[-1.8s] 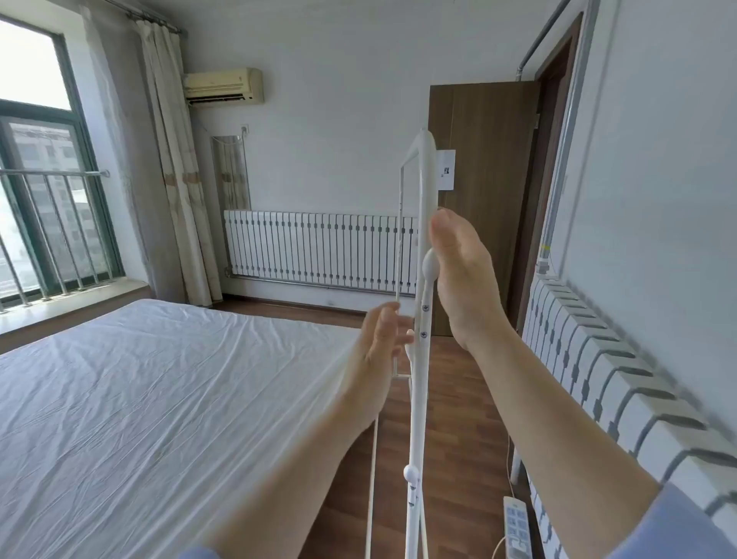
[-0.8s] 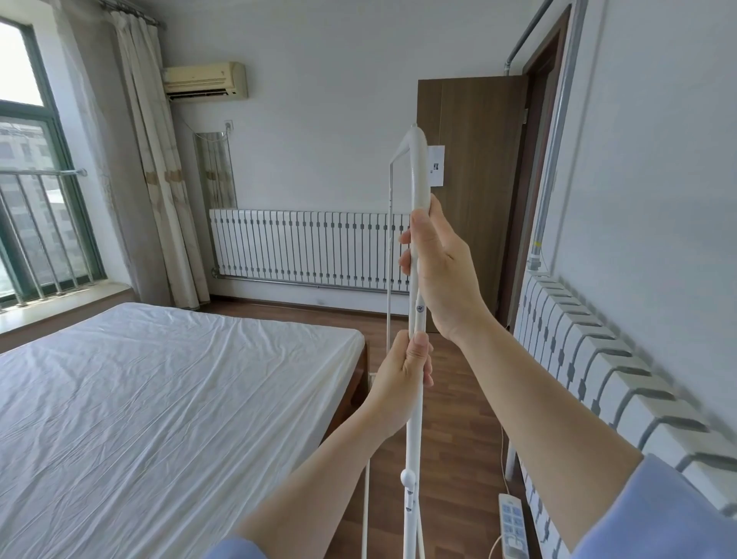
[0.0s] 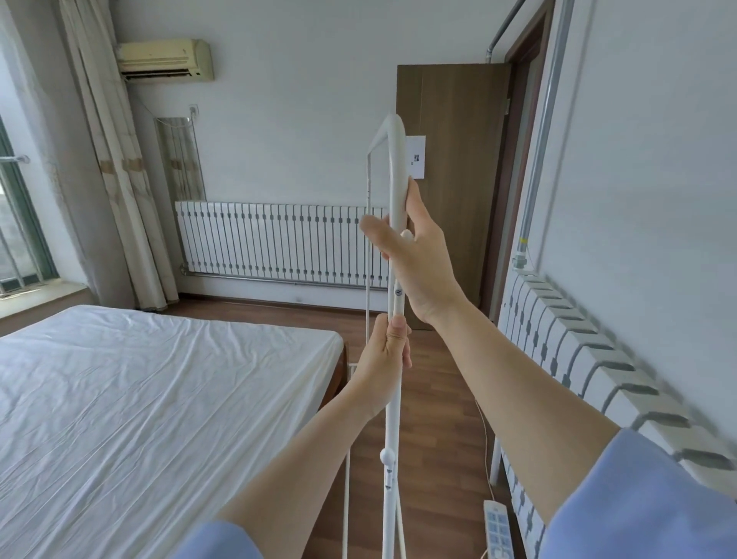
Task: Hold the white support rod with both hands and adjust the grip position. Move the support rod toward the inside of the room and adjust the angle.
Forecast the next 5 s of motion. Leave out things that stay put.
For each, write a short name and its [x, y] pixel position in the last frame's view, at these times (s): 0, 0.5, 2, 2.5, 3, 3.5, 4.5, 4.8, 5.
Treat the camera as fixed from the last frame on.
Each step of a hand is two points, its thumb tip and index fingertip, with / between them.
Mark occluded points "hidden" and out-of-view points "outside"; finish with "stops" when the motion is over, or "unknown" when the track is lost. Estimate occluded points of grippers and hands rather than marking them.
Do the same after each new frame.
white metal clothes rack: [394, 326] [413, 282] [404, 238] [418, 234] [409, 229] [398, 224] [401, 218] stops
left hand: [397, 312]/[411, 334] [416, 272]/[424, 297] [405, 231]/[410, 243] [420, 227]/[425, 236] [411, 222]/[413, 233] [402, 229]/[399, 225] [403, 225]/[407, 220] stops
right hand: [361, 214]/[400, 176] [397, 204]/[419, 173] [400, 201]/[401, 172] [415, 200]/[416, 173] [406, 197]/[405, 172] [396, 195]/[394, 172] [400, 194]/[393, 172] stops

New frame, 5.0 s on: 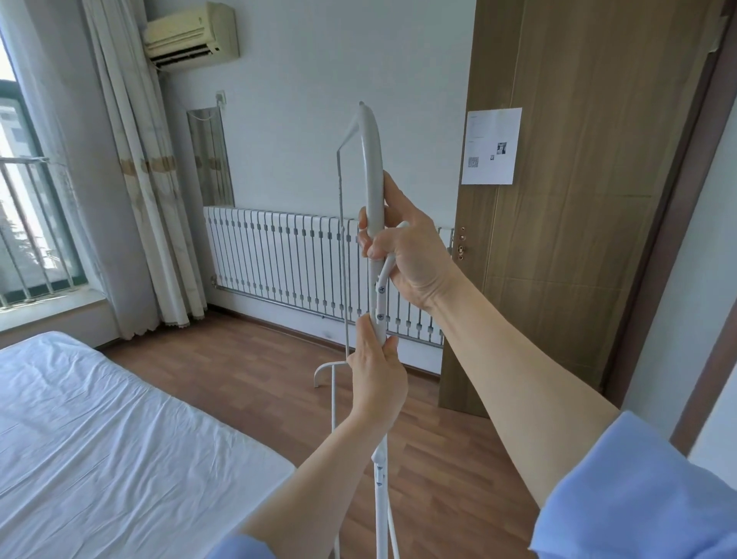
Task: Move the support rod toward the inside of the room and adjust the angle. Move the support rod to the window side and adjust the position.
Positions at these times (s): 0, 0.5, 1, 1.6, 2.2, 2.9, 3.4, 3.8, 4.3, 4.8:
white metal clothes rack: [379, 323] [379, 282] [395, 256] [420, 235] [410, 220] [432, 227] [440, 224] [431, 220] [410, 215] [394, 209]
left hand: [386, 337]/[388, 332] [380, 302]/[387, 289] [393, 276]/[398, 264] [417, 253]/[421, 242] [408, 231]/[411, 226] [430, 235]/[419, 233] [436, 231]/[433, 228] [429, 225]/[426, 222] [406, 220]/[401, 218] [391, 214]/[387, 212]
right hand: [371, 255]/[358, 174] [374, 228]/[362, 173] [392, 215]/[380, 171] [419, 203]/[408, 169] [408, 189]/[399, 161] [435, 199]/[425, 170] [442, 198]/[431, 171] [432, 195]/[419, 169] [410, 191]/[400, 170] [395, 187]/[383, 168]

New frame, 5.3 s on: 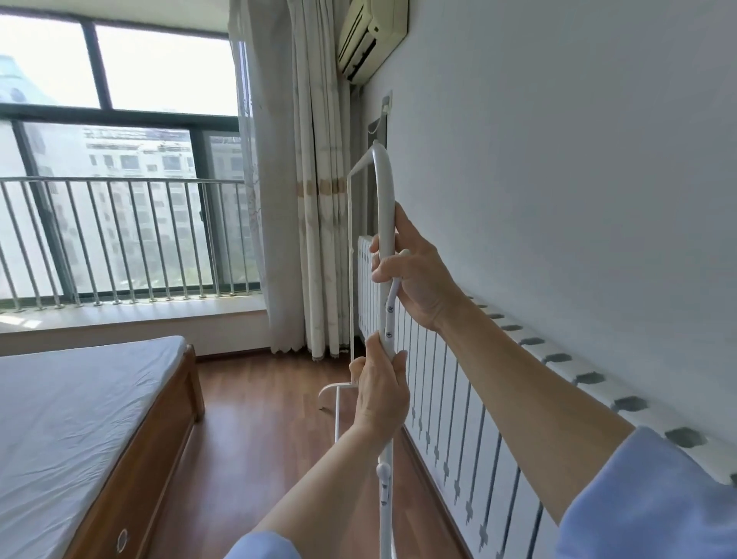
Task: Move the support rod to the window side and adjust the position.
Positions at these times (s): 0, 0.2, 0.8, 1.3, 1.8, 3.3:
white metal clothes rack: [386, 343] [388, 320] [414, 281] [411, 270] [424, 261] [426, 267]
left hand: [398, 349]/[393, 345] [400, 327]/[395, 324] [419, 288]/[416, 286] [418, 277]/[413, 276] [430, 268]/[426, 269] [434, 258]/[426, 267]
right hand: [373, 279]/[369, 205] [377, 263]/[373, 201] [407, 241]/[401, 198] [405, 232]/[403, 195] [418, 227]/[415, 195] [418, 225]/[416, 209]

